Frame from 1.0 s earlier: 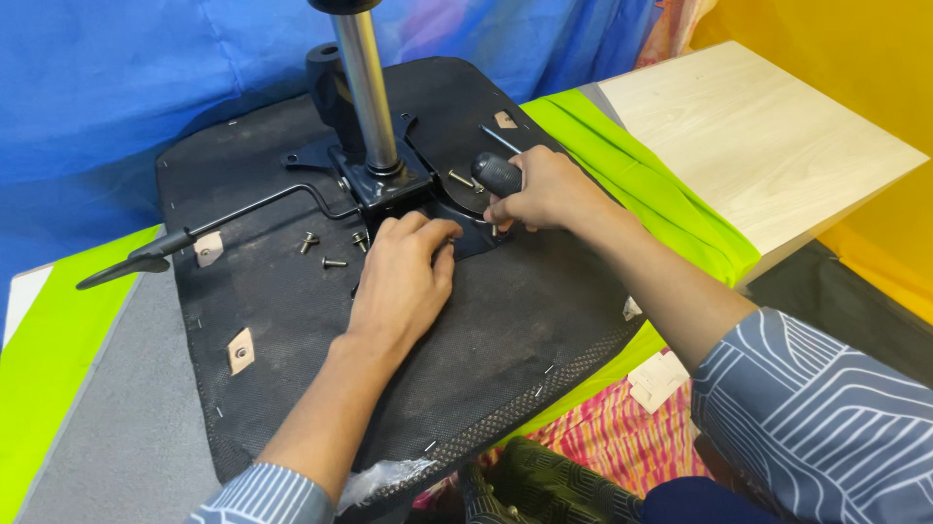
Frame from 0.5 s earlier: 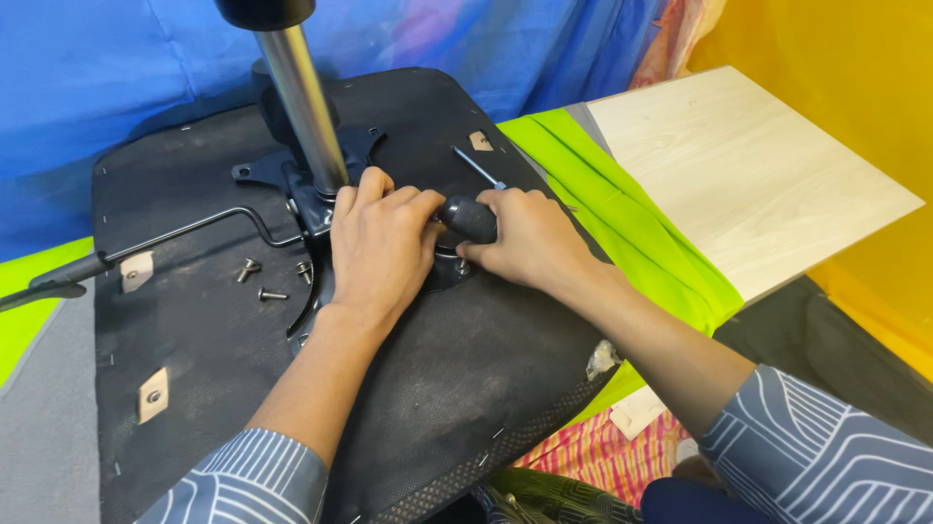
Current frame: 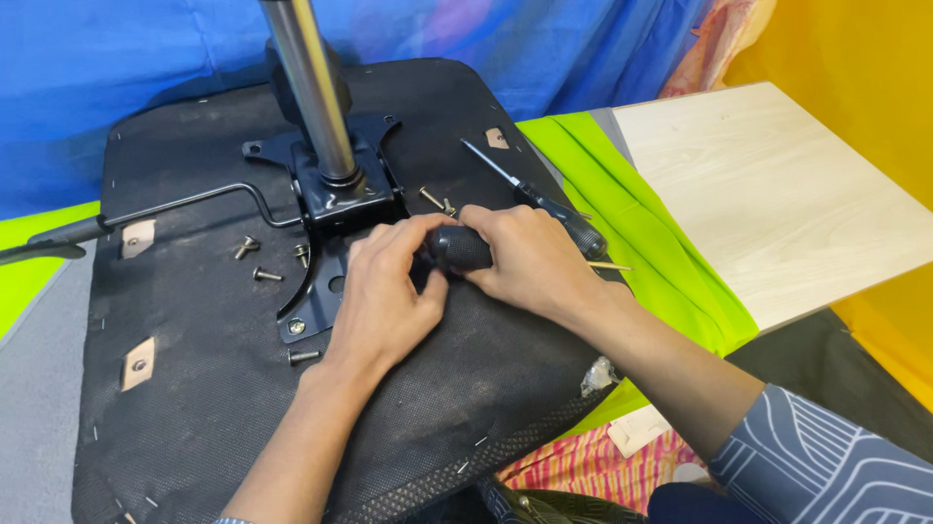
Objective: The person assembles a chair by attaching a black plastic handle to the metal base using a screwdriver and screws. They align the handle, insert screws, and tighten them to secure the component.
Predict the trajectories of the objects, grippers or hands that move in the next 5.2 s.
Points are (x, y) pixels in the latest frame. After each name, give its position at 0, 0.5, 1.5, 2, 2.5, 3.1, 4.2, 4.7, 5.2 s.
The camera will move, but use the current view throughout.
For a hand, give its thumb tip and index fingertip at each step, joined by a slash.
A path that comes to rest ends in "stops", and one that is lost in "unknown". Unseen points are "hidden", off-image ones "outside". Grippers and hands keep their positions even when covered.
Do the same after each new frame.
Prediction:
large screwdriver with black ribbed handle: (469, 250) (538, 121) (523, 78) (509, 86) (507, 84) (495, 87) (470, 106) (474, 102) (481, 98)
left hand: (437, 273)/(447, 226) (467, 272)/(461, 249) (461, 270)/(457, 247) (460, 266)/(454, 248) (461, 267)/(456, 247) (459, 271)/(455, 249) (462, 262)/(457, 254) (473, 272)/(454, 247) (468, 270)/(457, 252)
right hand: (458, 268)/(465, 239) (468, 129)/(502, 126) (459, 33)/(508, 43) (460, 52)/(507, 32) (461, 53)/(503, 34) (452, 107)/(489, 33) (458, 188)/(451, 105) (460, 154)/(455, 110) (462, 148)/(461, 110)

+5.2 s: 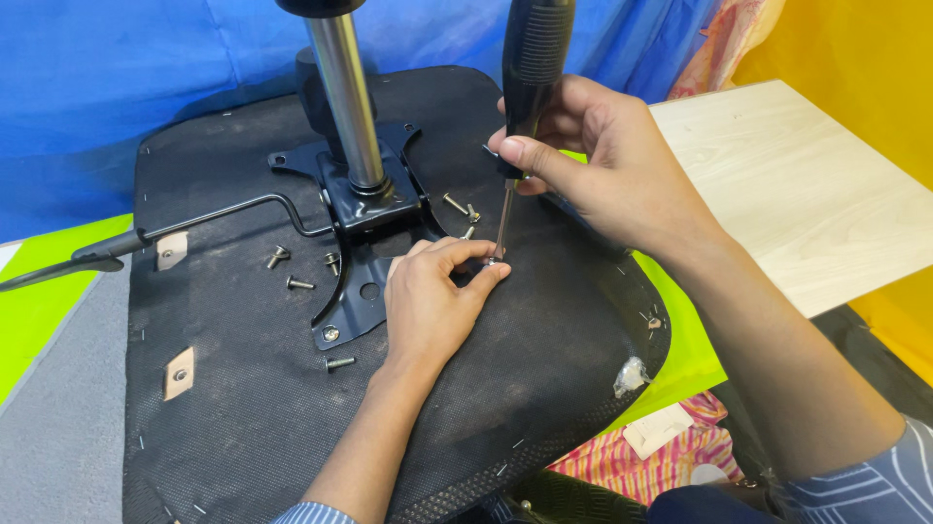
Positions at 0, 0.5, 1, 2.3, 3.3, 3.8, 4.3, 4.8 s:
large screwdriver with black ribbed handle: (526, 102) (540, 103) (533, 106) (498, 104) (529, 100) (528, 105) (499, 109) (510, 106)
left hand: (505, 271)/(494, 253) (500, 269)/(492, 244) (500, 270)/(497, 249) (493, 240)/(504, 221) (502, 243)/(509, 224) (513, 242)/(499, 215) (499, 240)/(504, 222) (507, 240)/(502, 220)
right hand: (509, 150)/(505, 114) (508, 153)/(523, 116) (482, 171)/(510, 136) (490, 164)/(481, 86) (504, 152)/(516, 95) (505, 171)/(517, 98) (489, 161)/(485, 98) (503, 157)/(489, 99)

